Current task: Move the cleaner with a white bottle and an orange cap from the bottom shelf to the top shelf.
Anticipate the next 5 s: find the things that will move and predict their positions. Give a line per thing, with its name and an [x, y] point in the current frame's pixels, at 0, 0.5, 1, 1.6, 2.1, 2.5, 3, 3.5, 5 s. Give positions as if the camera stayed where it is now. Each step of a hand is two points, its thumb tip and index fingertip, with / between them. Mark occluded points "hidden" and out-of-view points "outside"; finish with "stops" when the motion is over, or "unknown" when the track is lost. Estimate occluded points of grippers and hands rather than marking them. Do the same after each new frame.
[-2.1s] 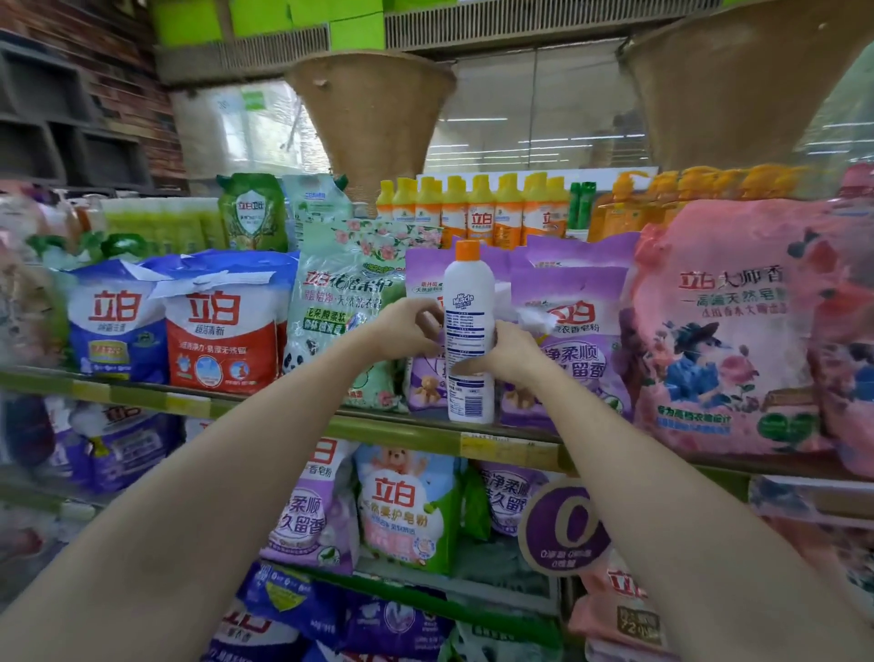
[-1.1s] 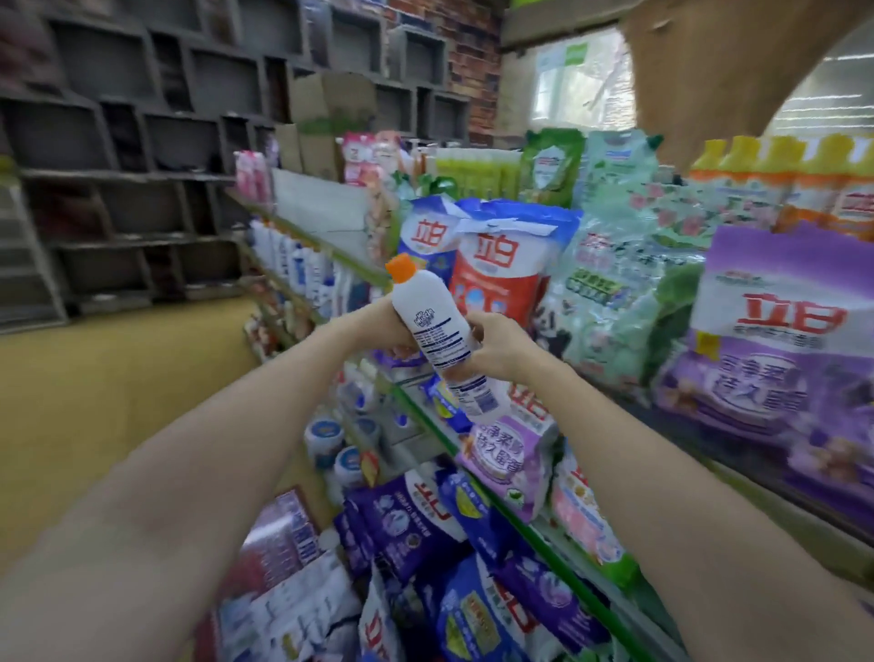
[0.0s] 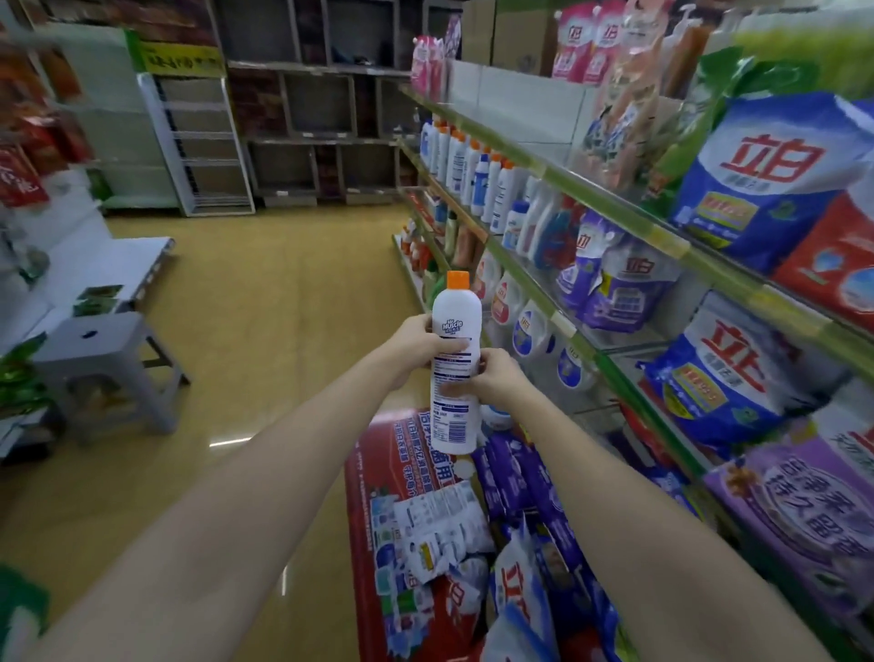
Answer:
white cleaner bottle with orange cap: [456, 363] [416, 323] [391, 272] [354, 217] [349, 196] [356, 180] [348, 163] [343, 148] [430, 71]
left hand: [466, 350]/[457, 337] [438, 292]/[409, 300] [395, 255]/[386, 255] [365, 198]/[357, 204] [359, 170]/[348, 187] [366, 155]/[355, 173] [353, 137]/[346, 159] [348, 135]/[348, 144] [437, 50]/[445, 59]
right hand: [445, 394]/[452, 377] [404, 350]/[420, 332] [384, 301]/[394, 291] [344, 241]/[352, 237] [339, 213]/[349, 208] [352, 198]/[356, 197] [345, 183]/[346, 183] [340, 159]/[340, 165] [423, 89]/[432, 87]

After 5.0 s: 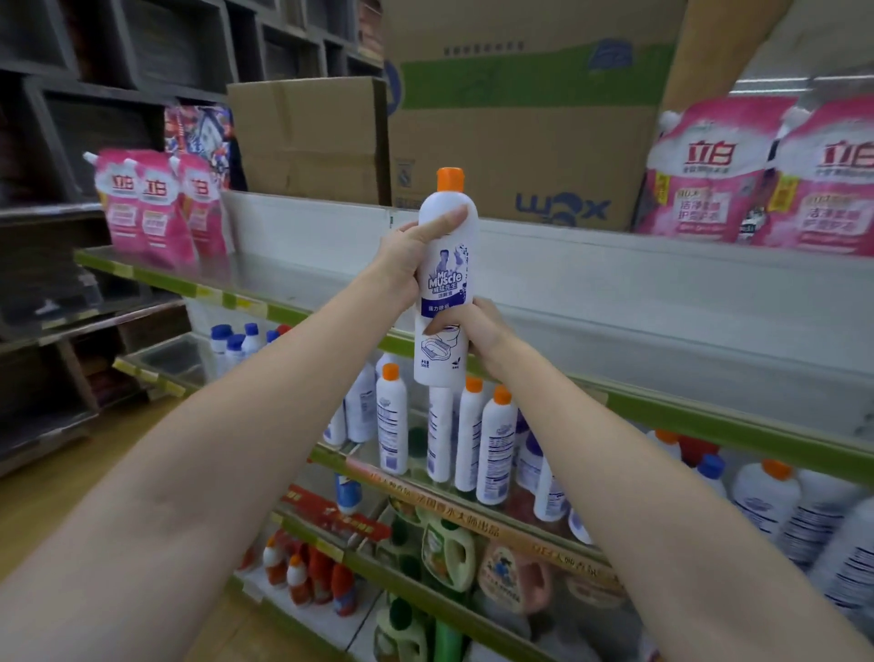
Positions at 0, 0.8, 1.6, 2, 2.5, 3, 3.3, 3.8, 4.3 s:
white cleaner bottle with orange cap: [444, 280] [308, 221] [243, 208] stops
left hand: [465, 217]/[450, 231] [310, 179]/[317, 192] [245, 175]/[245, 181] [241, 187]/[241, 185] [244, 186]/[241, 186] [249, 211]/[246, 215] [240, 232]/[238, 234] [232, 244]/[235, 247] [244, 288]/[243, 289]
right hand: [427, 338]/[425, 314] [295, 260]/[295, 245] [234, 235]/[237, 226] [232, 240]/[235, 229] [231, 239]/[245, 234] [241, 241]/[266, 235] [251, 243]/[261, 240] [247, 251]/[236, 247] [263, 301]/[256, 297]

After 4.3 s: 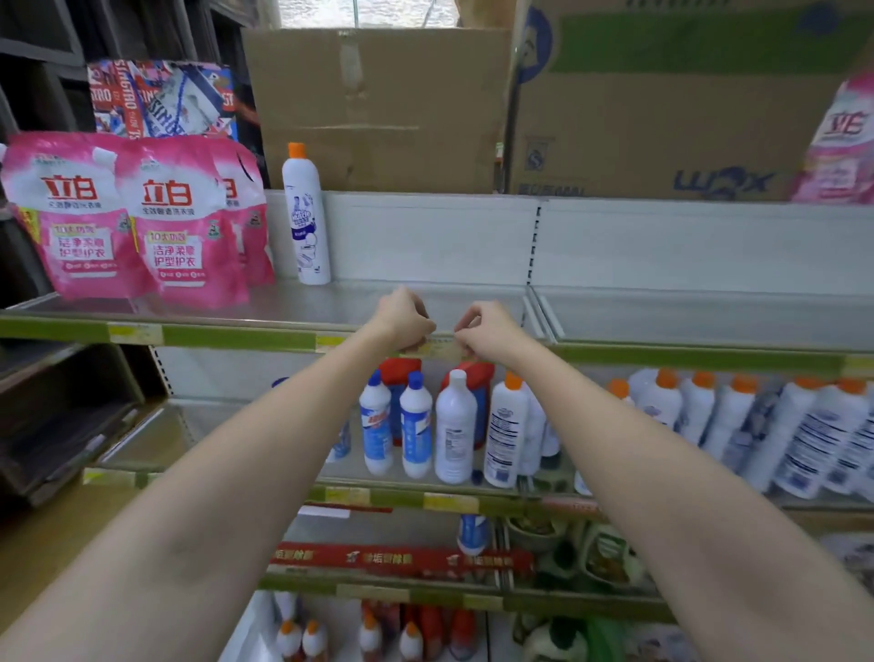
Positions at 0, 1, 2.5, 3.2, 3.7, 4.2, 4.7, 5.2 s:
white cleaner bottle with orange cap: [505, 431] [505, 431] [507, 426] [460, 457] [422, 481] [396, 463] [384, 436] [376, 421]
left hand: [426, 325]/[425, 326] [492, 411]/[485, 413] [525, 398]/[501, 392] [468, 410]/[449, 422] [446, 435]/[417, 448] [420, 430]/[406, 423] [403, 397]/[400, 384] [387, 374]/[378, 356]
right hand: [465, 337]/[462, 334] [522, 438]/[526, 430] [510, 466]/[516, 447] [449, 514]/[455, 485] [412, 530]/[440, 504] [374, 515]/[403, 485] [363, 497]/[382, 454] [354, 475]/[380, 437]

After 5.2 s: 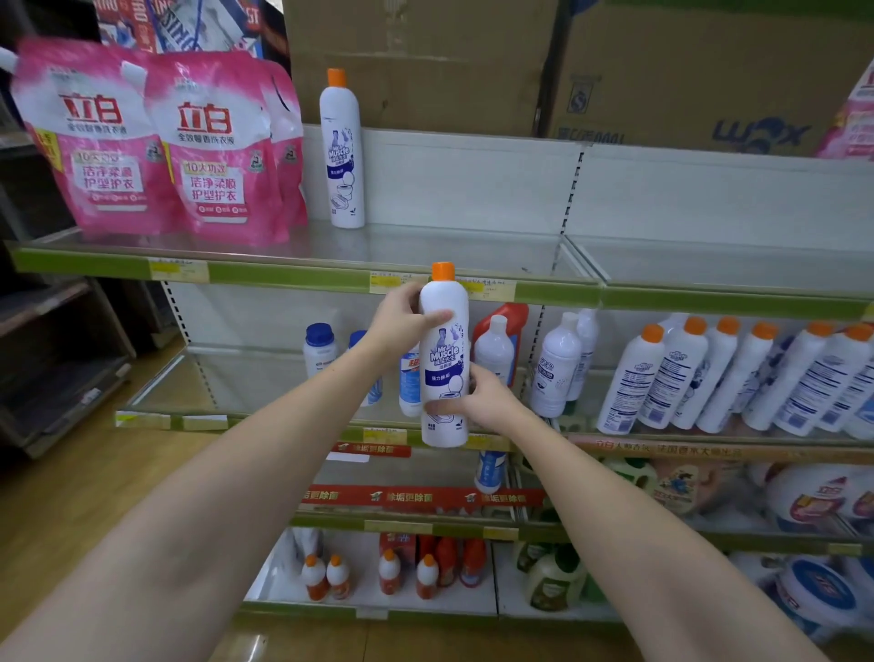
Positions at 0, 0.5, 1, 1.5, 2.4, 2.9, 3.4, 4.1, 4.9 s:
white cleaner bottle with orange cap: [444, 356] [396, 278] [345, 166] [335, 170] [333, 162] [334, 160] [340, 177] stops
left hand: [451, 312]/[438, 296] [403, 234]/[388, 213] [343, 116]/[324, 91] [339, 126]/[321, 113] [329, 136]/[318, 136] [315, 171]/[322, 169] [420, 215]/[429, 218] [593, 346]/[588, 352] [633, 394]/[619, 378]
right hand: [422, 407]/[437, 375] [374, 333]/[401, 311] [331, 226]/[365, 220] [320, 220]/[348, 209] [322, 209]/[348, 194] [349, 215]/[366, 204] [465, 241]/[475, 231] [653, 374]/[660, 369] [631, 405]/[635, 398]

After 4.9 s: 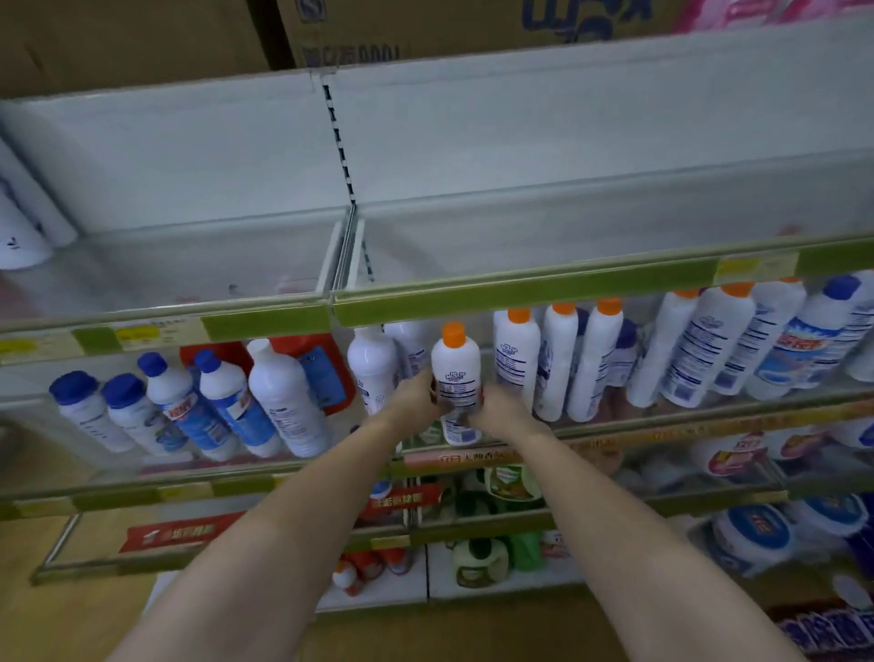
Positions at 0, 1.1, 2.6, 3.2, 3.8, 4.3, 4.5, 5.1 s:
white cleaner bottle with orange cap: [457, 385] [469, 409] [611, 553] [633, 549] [761, 554] [501, 330] [272, 247] outside
left hand: [456, 407]/[447, 383] [482, 413]/[484, 378] [739, 500]/[673, 483] [728, 499]/[696, 450] [843, 519]/[791, 451] [555, 254]/[549, 251] [306, 189]/[335, 182] outside
right hand: [462, 416]/[468, 406] [463, 447]/[479, 425] [568, 567]/[620, 555] [583, 594]/[634, 533] [668, 551]/[737, 511] [486, 367]/[528, 345] [321, 306]/[365, 280] outside

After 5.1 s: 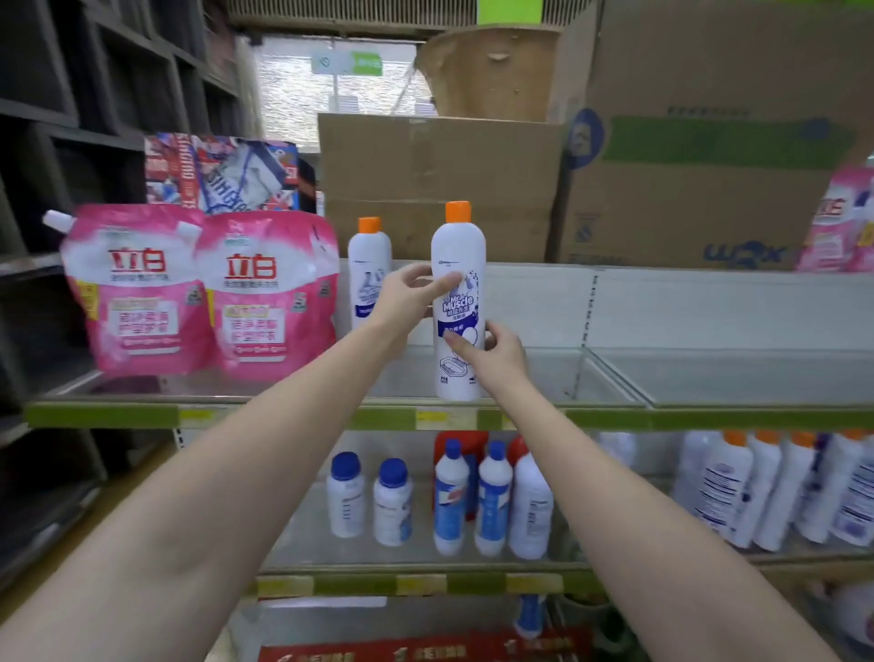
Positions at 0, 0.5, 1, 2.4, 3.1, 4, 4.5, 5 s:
white cleaner bottle with orange cap: [457, 303] [364, 308] [362, 298] [381, 296] hidden hidden hidden hidden
white cleaner bottle with orange cap: [721, 485] [721, 485] [721, 485] [721, 485] [721, 485] [721, 490] [734, 495] outside
left hand: [460, 279]/[454, 277] [372, 305]/[367, 293] [365, 295]/[353, 287] [566, 361]/[568, 363] [742, 485]/[741, 497] [696, 489]/[701, 487] [717, 507]/[711, 495] outside
right hand: [445, 334]/[459, 334] [361, 341]/[375, 333] [355, 330]/[372, 327] [612, 405]/[617, 396] [809, 528]/[816, 525] [716, 492]/[729, 485] [724, 506]/[739, 491] outside

